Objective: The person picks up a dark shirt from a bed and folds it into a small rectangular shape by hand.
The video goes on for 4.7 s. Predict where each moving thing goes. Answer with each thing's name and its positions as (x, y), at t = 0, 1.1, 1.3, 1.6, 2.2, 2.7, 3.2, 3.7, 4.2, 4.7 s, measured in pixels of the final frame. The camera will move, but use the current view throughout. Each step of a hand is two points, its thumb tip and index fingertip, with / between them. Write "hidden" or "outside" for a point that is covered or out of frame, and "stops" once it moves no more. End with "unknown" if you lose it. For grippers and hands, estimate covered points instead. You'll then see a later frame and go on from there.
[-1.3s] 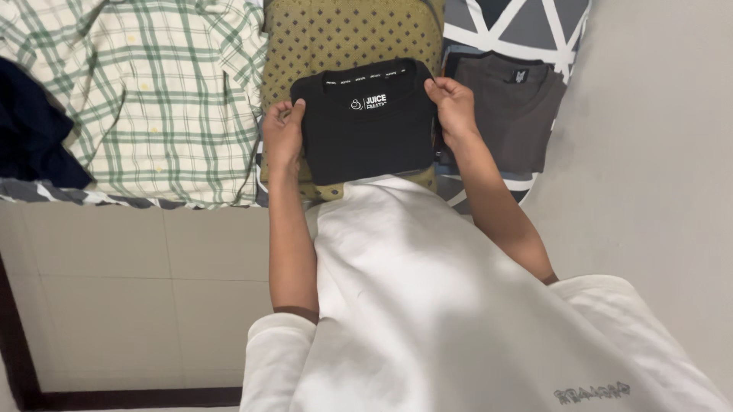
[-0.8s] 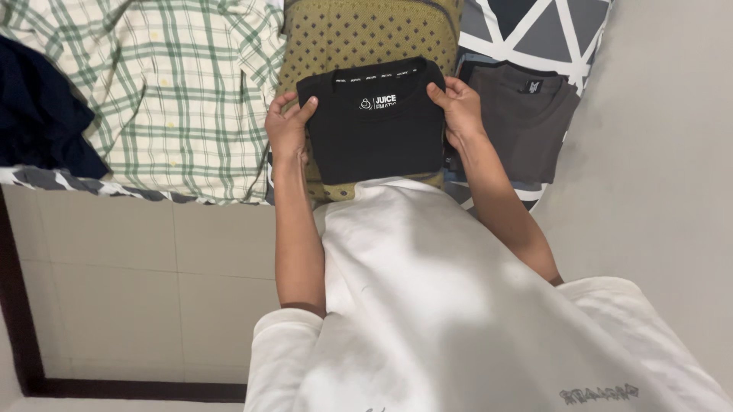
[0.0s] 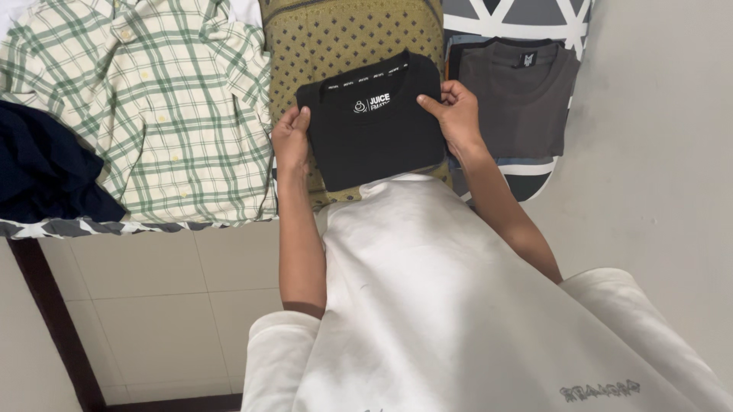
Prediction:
folded black T-shirt with white logo: (374, 124) (376, 120) (374, 125) (375, 128) (373, 124) (380, 128) (370, 158) (357, 177) (448, 140) (474, 149)
left hand: (305, 107)/(305, 103) (345, 106)/(326, 79) (336, 99)/(325, 83) (329, 107)/(305, 80) (348, 143)/(317, 118) (334, 148)/(319, 152) (314, 172)/(310, 170) (309, 200)/(316, 192) (376, 153)/(381, 143) (405, 148)/(396, 141)
right hand: (420, 97)/(426, 91) (394, 101)/(400, 67) (393, 93)/(403, 60) (411, 89)/(427, 52) (411, 126)/(429, 88) (420, 118)/(433, 115) (424, 149)/(423, 149) (408, 158)/(408, 156) (513, 140)/(502, 135) (522, 151)/(514, 146)

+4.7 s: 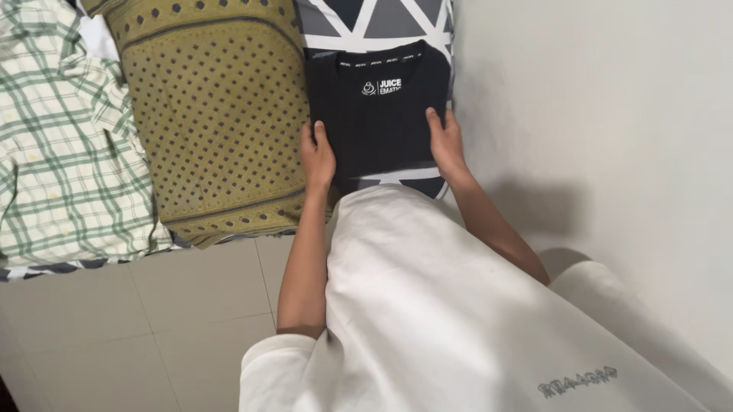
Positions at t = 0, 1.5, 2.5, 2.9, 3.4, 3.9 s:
folded black T-shirt with white logo: (380, 111) (401, 84) (374, 26) (363, 16) (363, 16) hidden
left hand: (319, 122)/(314, 119) (386, 97)/(371, 70) (371, 41)/(352, 9) (302, 131)/(283, 111) (274, 390)/(254, 387) (274, 360)/(250, 366)
right hand: (431, 109)/(427, 107) (397, 99)/(413, 68) (383, 46)/(397, 13) (392, 69)/(396, 42) (308, 238)/(291, 218) (248, 266)/(219, 252)

